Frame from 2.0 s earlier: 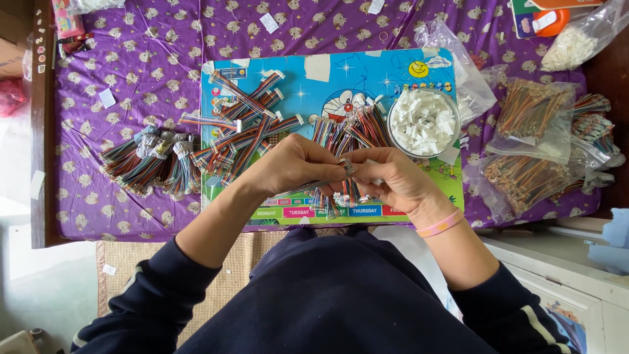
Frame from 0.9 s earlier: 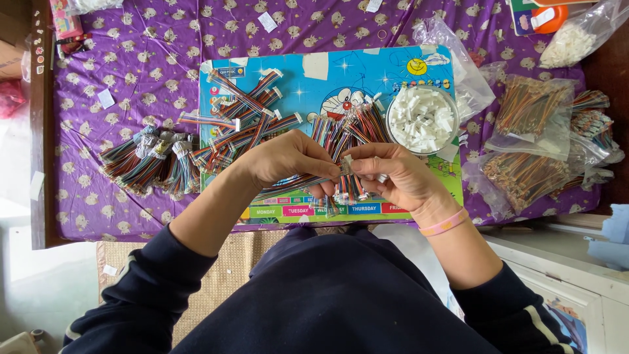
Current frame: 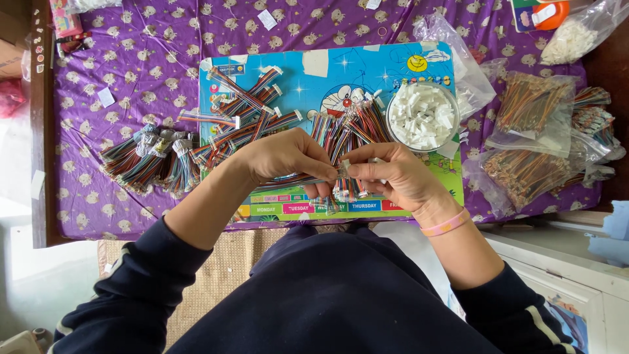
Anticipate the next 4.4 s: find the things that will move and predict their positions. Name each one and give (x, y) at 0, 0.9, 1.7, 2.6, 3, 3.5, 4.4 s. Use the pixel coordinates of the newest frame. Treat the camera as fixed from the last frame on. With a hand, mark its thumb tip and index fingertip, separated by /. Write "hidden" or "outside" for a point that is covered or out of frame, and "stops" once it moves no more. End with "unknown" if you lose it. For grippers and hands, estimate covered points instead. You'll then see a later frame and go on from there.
left hand: (336, 178)/(339, 180) (337, 184)/(337, 186) (339, 184)/(340, 186) (339, 187)/(337, 193) (337, 184)/(336, 195) (332, 167)/(332, 176) (333, 160)/(325, 176)
right hand: (349, 174)/(342, 158) (350, 178)/(343, 166) (348, 179)/(346, 169) (347, 181)/(345, 176) (339, 181)/(340, 174) (349, 178)/(348, 170) (347, 176)/(346, 168)

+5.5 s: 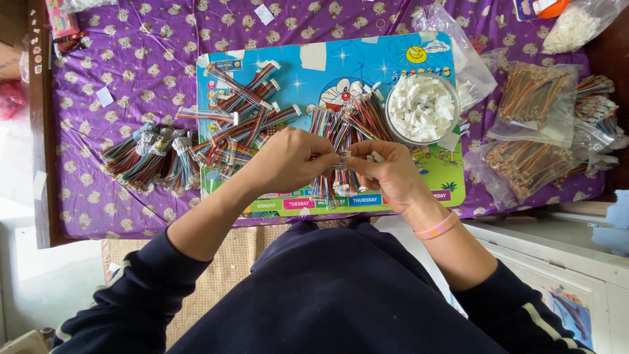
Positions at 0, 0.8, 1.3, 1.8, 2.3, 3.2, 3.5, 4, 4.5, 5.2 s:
left hand: (335, 156)/(330, 173) (336, 151)/(325, 160) (338, 147)/(327, 163) (333, 150)/(329, 162) (337, 156)/(334, 168) (335, 157)/(333, 159) (335, 150)/(332, 156) (333, 155)/(333, 163) (334, 152)/(341, 156) (332, 157)/(326, 163)
right hand: (344, 164)/(346, 156) (345, 166)/(345, 159) (345, 166)/(345, 158) (345, 163)/(346, 155) (344, 161)/(345, 155) (340, 162)/(342, 155) (341, 163)/(341, 154) (340, 159)/(342, 152) (339, 162)/(342, 156) (338, 152)/(341, 148)

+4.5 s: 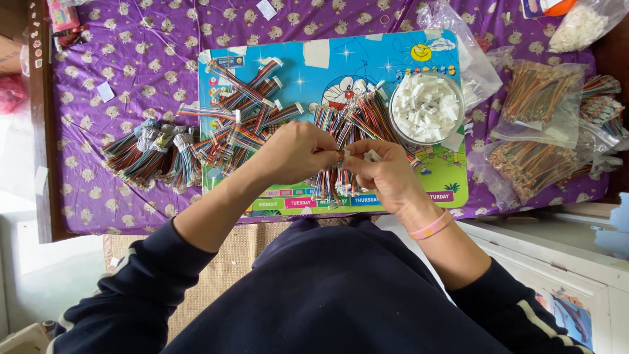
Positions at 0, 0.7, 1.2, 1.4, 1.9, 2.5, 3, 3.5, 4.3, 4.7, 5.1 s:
multicolored ribbon cable: (285, 150) (285, 150) (280, 159) (279, 167) (287, 168) (281, 163) (253, 135) stops
multicolored ribbon cable: hidden hidden hidden hidden hidden hidden hidden (315, 141) (320, 123) (319, 130) (333, 167)
left hand: (338, 153)/(344, 157) (335, 158)/(329, 163) (335, 161)/(326, 166) (338, 165)/(327, 170) (333, 149)/(329, 155) (329, 152)/(324, 159) (310, 165)/(304, 172) (340, 155)/(330, 177) (326, 111)/(334, 117) (303, 75)/(315, 77) (363, 136)/(361, 146)
right hand: (342, 163)/(346, 157) (342, 153)/(344, 149) (338, 158)/(341, 153) (340, 160)/(343, 157) (343, 163)/(344, 157) (339, 161)/(338, 158) (365, 154)/(360, 163) (331, 173)/(330, 182) (338, 170)/(335, 172) (341, 181)/(337, 183) (360, 117)/(358, 125)

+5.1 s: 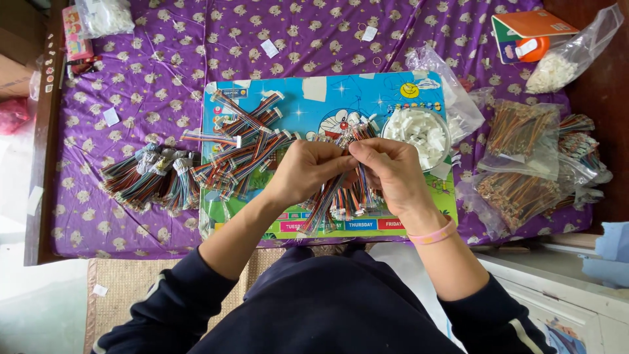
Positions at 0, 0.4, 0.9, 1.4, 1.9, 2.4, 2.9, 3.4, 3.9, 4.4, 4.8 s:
multicolored ribbon cable: (328, 190) (324, 195) (326, 200) (320, 202) (319, 197) (311, 190) (313, 198) (297, 197) (294, 199) stops
handful of white plastic connectors: hidden hidden hidden hidden (370, 188) (370, 176) (362, 184) (381, 188) (384, 195) (377, 183) (375, 183)
left hand: (356, 162)/(355, 171) (351, 170)/(352, 174) (354, 173)/(349, 186) (355, 174)/(352, 180) (352, 166)/(355, 170) (339, 164)/(343, 165) (343, 176)/(346, 180) (340, 193)/(342, 192) (339, 196)/(341, 196) (336, 197)/(337, 197) (339, 193)/(336, 199)
right hand: (354, 145)/(352, 152) (355, 151)/(350, 151) (360, 147)/(348, 157) (348, 153)/(342, 154) (353, 144)/(354, 167) (366, 165)/(352, 150) (353, 172)/(340, 155) (356, 182)/(349, 175) (356, 187)/(348, 176) (352, 189)/(346, 181) (349, 185)/(348, 181)

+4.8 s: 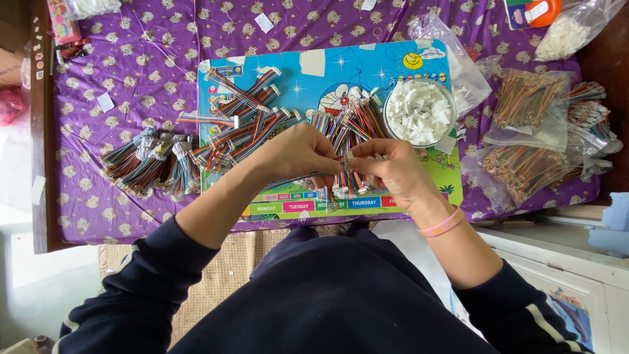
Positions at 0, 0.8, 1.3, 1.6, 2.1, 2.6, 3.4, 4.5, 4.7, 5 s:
multicolored ribbon cable: (293, 177) (292, 173) (289, 168) (288, 162) (289, 157) (288, 159) (283, 162) (249, 126) stops
multicolored ribbon cable: hidden hidden hidden hidden hidden hidden hidden (330, 159) (330, 158) (343, 134)
left hand: (341, 169)/(338, 176) (336, 161)/(338, 176) (335, 152)/(333, 164) (334, 157)/(333, 175) (335, 152)/(324, 168) (333, 154)/(327, 165) (330, 153)/(326, 161) (326, 165)/(320, 176) (328, 144)/(324, 153) (339, 145)/(332, 158)
right hand: (351, 161)/(350, 157) (346, 165)/(348, 157) (346, 160)/(346, 154) (344, 160)/(346, 155) (341, 161)/(343, 156) (338, 156)/(339, 151) (336, 165)/(336, 158) (349, 172)/(350, 179) (332, 196)/(340, 193) (353, 167)/(344, 164)

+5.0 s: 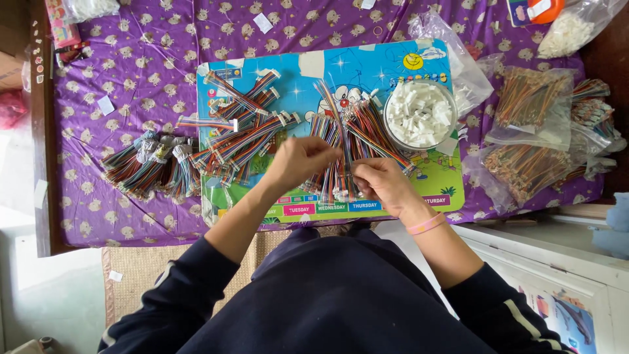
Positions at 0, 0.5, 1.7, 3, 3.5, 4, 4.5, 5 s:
multicolored ribbon cable: (343, 138) (322, 111) (322, 135) (324, 168) (324, 182) (318, 178) (306, 170) (305, 181)
handful of white plastic connectors: hidden hidden hidden hidden hidden hidden (370, 153) (367, 171)
left hand: (339, 150)/(332, 162) (347, 145)/(354, 161) (305, 94)/(316, 96) (349, 128)/(354, 136) (349, 153)/(349, 154) (346, 140)/(347, 147) (332, 136)/(337, 138) (345, 160)/(348, 162)
right hand: (353, 170)/(345, 167) (344, 159)/(343, 160) (347, 174)/(350, 180) (363, 124)/(359, 143) (344, 123)/(343, 137) (346, 119)/(343, 127) (365, 143)/(348, 131) (350, 156)/(343, 150)

